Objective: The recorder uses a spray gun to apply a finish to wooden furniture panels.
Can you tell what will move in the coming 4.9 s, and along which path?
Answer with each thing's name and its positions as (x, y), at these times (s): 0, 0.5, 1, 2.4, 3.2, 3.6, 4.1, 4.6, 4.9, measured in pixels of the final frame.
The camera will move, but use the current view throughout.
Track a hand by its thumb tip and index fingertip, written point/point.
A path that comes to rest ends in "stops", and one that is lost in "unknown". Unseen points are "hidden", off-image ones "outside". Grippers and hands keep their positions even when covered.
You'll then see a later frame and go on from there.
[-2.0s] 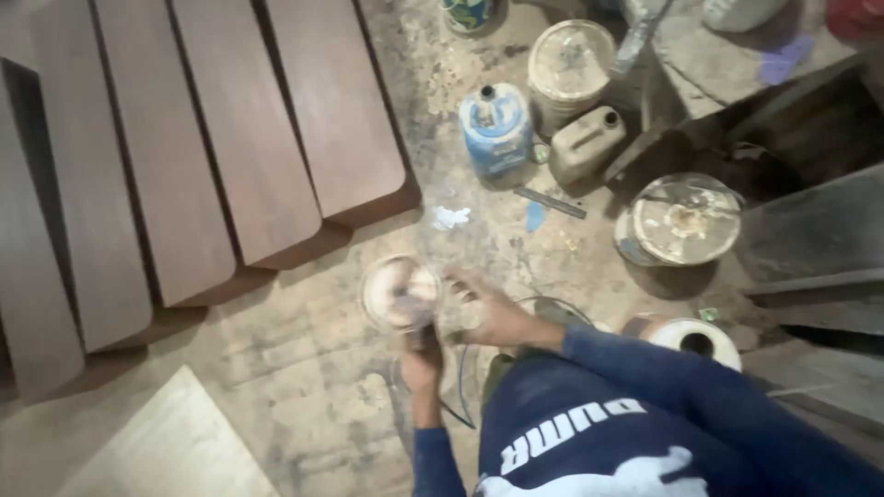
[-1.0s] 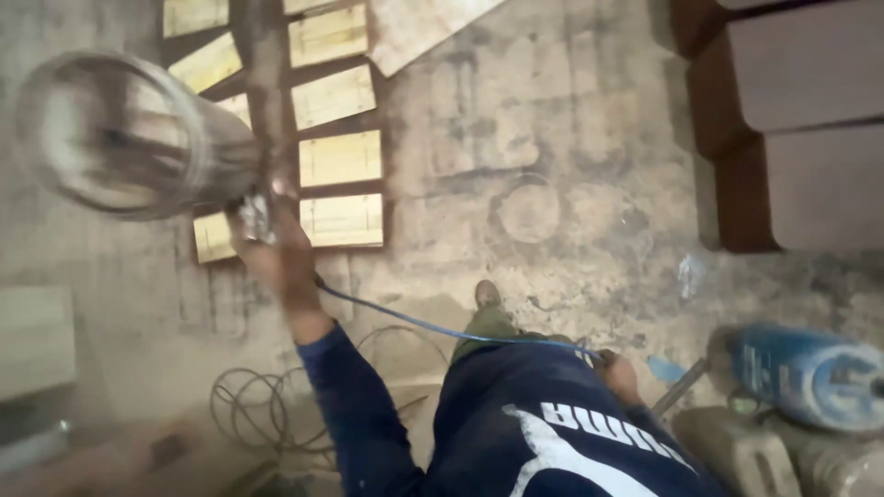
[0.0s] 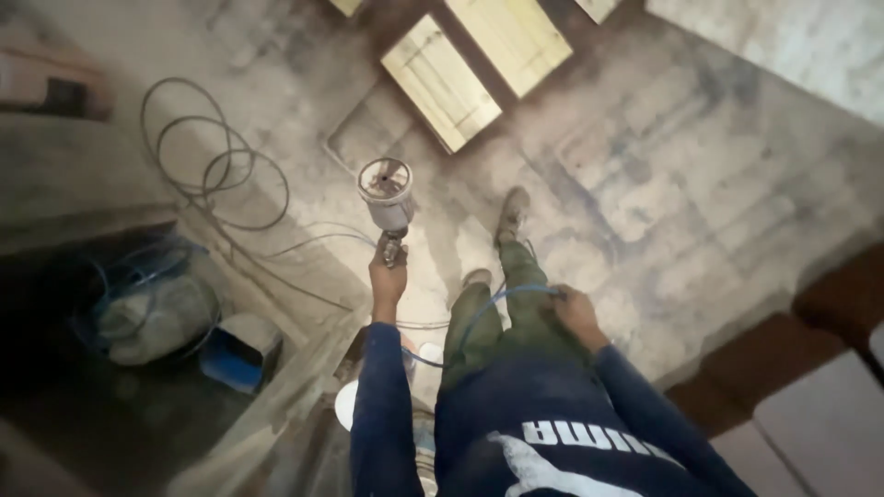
spray gun with paint cup: (389, 207) (352, 118) (369, 130) (328, 255) (350, 288) (284, 264) (253, 238) (347, 285) (348, 279)
blue air hose: (490, 301) (505, 291) (464, 299) (394, 326) (434, 346) (399, 338) (362, 310) (429, 351) (441, 359)
left hand: (403, 243)/(390, 226) (376, 154)/(360, 140) (383, 164)/(371, 151) (351, 259)/(353, 256) (338, 286)/(342, 274) (301, 269)/(309, 267) (288, 234)/(289, 231) (376, 299)/(375, 284) (379, 298)/(373, 289)
right hand: (551, 297)/(549, 287) (562, 250)/(559, 255) (521, 254)/(526, 256) (340, 213)/(332, 224) (340, 235)/(327, 242) (406, 246)/(416, 256) (451, 239)/(452, 249) (362, 250)/(354, 250) (338, 237)/(331, 247)

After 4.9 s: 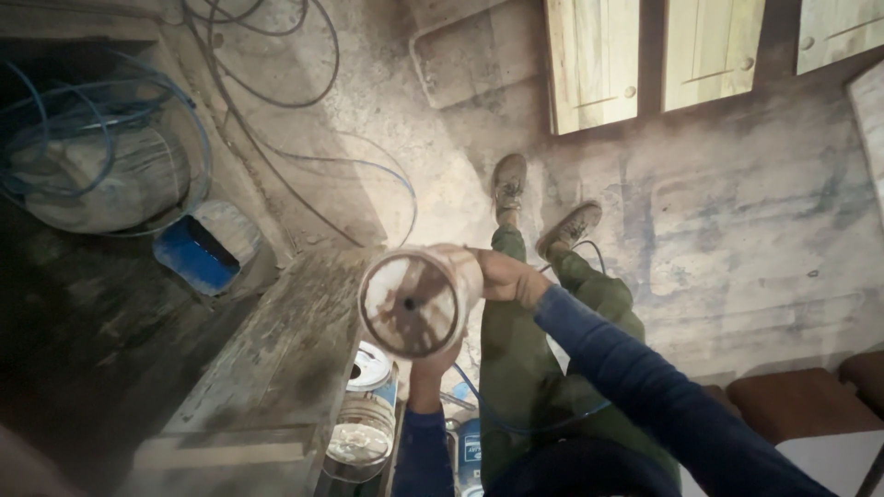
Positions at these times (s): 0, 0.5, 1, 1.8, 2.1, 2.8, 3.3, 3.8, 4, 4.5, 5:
spray gun with paint cup: (431, 293) (360, 227) (488, 169) (537, 141) (534, 87) (590, 79) (628, 124) (659, 26) (636, 122) (630, 135) (561, 172)
blue air hose: (511, 429) (517, 426) (517, 427) (541, 380) (538, 365) (568, 361) (573, 368) (570, 333) (580, 356) (576, 366) (563, 390)
left hand: (451, 319)/(440, 298) (409, 253)/(393, 242) (497, 217)/(491, 203) (539, 189)/(531, 175) (539, 145)/(530, 125) (579, 140)/(575, 116) (613, 171)/(610, 147) (647, 83)/(634, 59) (616, 168)/(609, 142) (619, 188)/(614, 173) (560, 216)/(550, 200)
right hand: (456, 259)/(434, 257) (614, 324)/(611, 326) (640, 391)/(642, 400) (620, 342)/(618, 371) (617, 342)/(613, 371) (629, 335)/(619, 362) (633, 336)/(624, 361) (641, 334)/(627, 358) (641, 335)/(629, 361) (635, 344)/(624, 369) (632, 342)/(620, 366)

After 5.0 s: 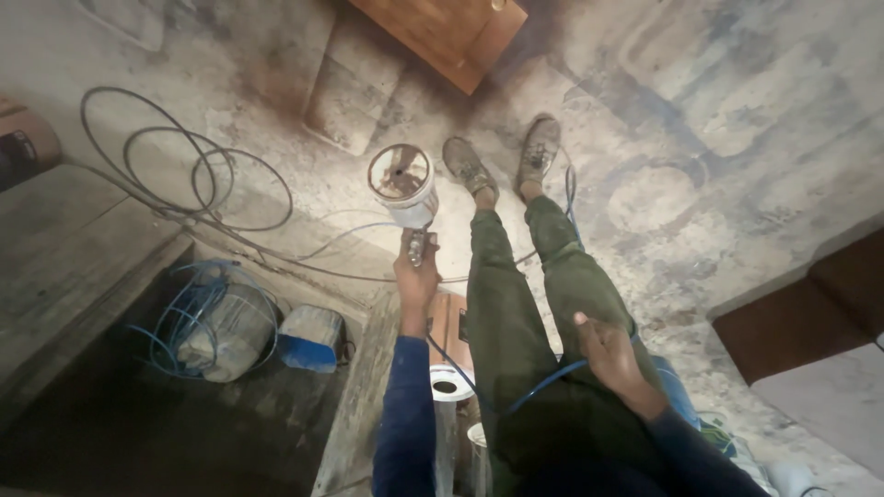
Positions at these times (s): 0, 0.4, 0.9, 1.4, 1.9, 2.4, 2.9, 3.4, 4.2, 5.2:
spray gun with paint cup: (409, 199) (467, 113) outside outside outside outside outside outside outside outside
blue air hose: (511, 409) (538, 380) (548, 311) (539, 333) (538, 309) (548, 245) (596, 236) (692, 266) (758, 211) outside
left hand: (433, 239)/(420, 226) (487, 178)/(480, 170) (408, 10)/(380, 2) (490, 57)/(468, 39) (520, 35)/(505, 16) outside outside outside outside outside
right hand: (579, 319)/(585, 347) (597, 314)/(600, 339) (632, 292)/(633, 329) (648, 278)/(651, 320) (664, 245)/(663, 292) (688, 198)/(685, 243) (744, 174)/(736, 223) (828, 146)/(825, 188) outside outside

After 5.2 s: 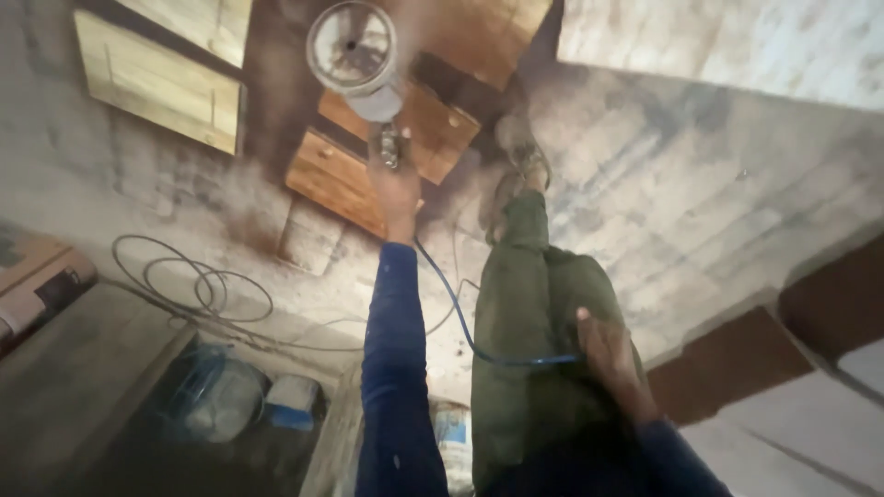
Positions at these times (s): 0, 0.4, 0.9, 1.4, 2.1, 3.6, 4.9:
spray gun with paint cup: (366, 80) (458, 97) (367, 14) (500, 21) outside outside outside
blue air hose: (486, 359) (511, 372) (514, 325) (605, 332) (747, 281) (798, 242) outside
left hand: (413, 138)/(397, 127) (486, 157)/(461, 134) (409, 69)/(392, 56) (535, 90)/(514, 79) (593, 52)/(568, 40) outside outside
right hand: (583, 319)/(589, 352) (605, 301)/(606, 329) (621, 280)/(631, 318) (676, 240)/(692, 266) (820, 154)/(832, 204) outside outside

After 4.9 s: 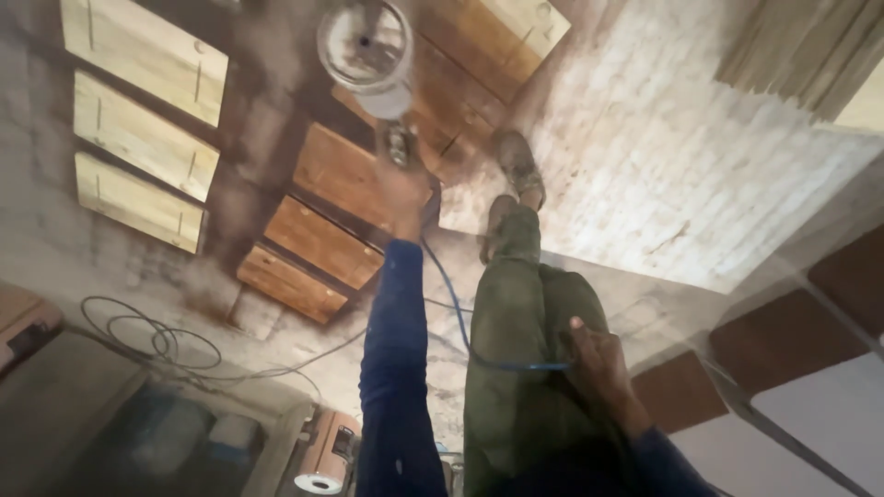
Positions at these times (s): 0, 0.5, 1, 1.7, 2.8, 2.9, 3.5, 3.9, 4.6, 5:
spray gun with paint cup: (377, 79) (403, 42) (516, 79) outside outside outside outside outside outside outside
blue air hose: (483, 363) (504, 358) (511, 366) (539, 310) (688, 266) (673, 249) (728, 229) (724, 152) (725, 230) (692, 246)
left hand: (412, 134)/(391, 114) (434, 123)/(426, 106) (516, 134)/(500, 112) (485, 36)/(457, 10) outside outside outside outside outside outside
right hand: (571, 333)/(571, 327) (600, 308)/(598, 318) (603, 284)/(596, 323) (628, 251)/(640, 282) (809, 137)/(815, 191) (800, 148)/(807, 195) (848, 99)/(854, 139) (864, 122)/(859, 99) (840, 86)/(833, 136) outside/(873, 165)

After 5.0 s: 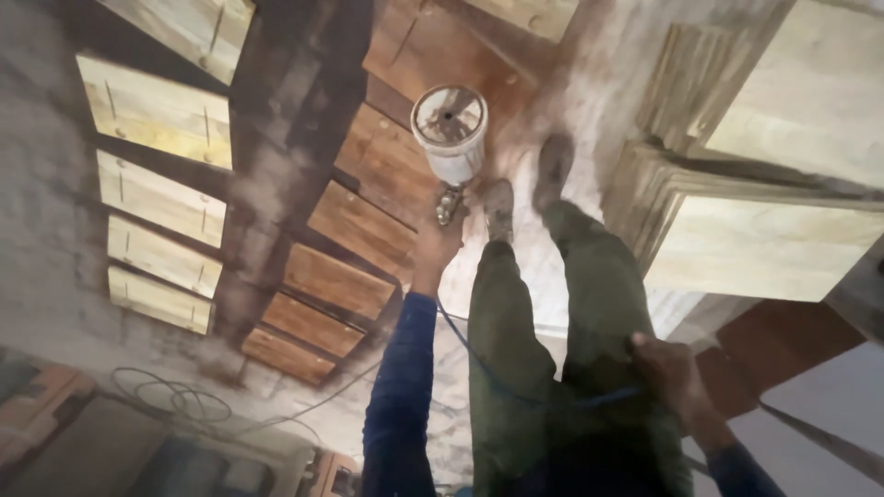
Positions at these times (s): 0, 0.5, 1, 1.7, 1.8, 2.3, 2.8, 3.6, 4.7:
spray gun with paint cup: (450, 149) (362, 43) (452, 24) outside outside outside (535, 29) outside outside
blue air hose: (525, 399) (569, 322) (600, 338) (606, 316) (602, 303) (632, 304) (602, 342) (653, 228) (636, 212)
left hand: (462, 203)/(453, 186) (420, 90)/(393, 76) (494, 91)/(469, 75) (522, 32)/(508, 20) outside (590, 38)/(569, 19) (549, 91)/(524, 71) outside outside
right hand: (642, 343)/(632, 348) (740, 352)/(732, 357) (764, 312)/(747, 292) (747, 263)/(769, 313) (742, 263)/(766, 310) (765, 234)/(786, 281) (735, 257)/(767, 296) (838, 254)/(846, 186) (844, 175)/(834, 195)

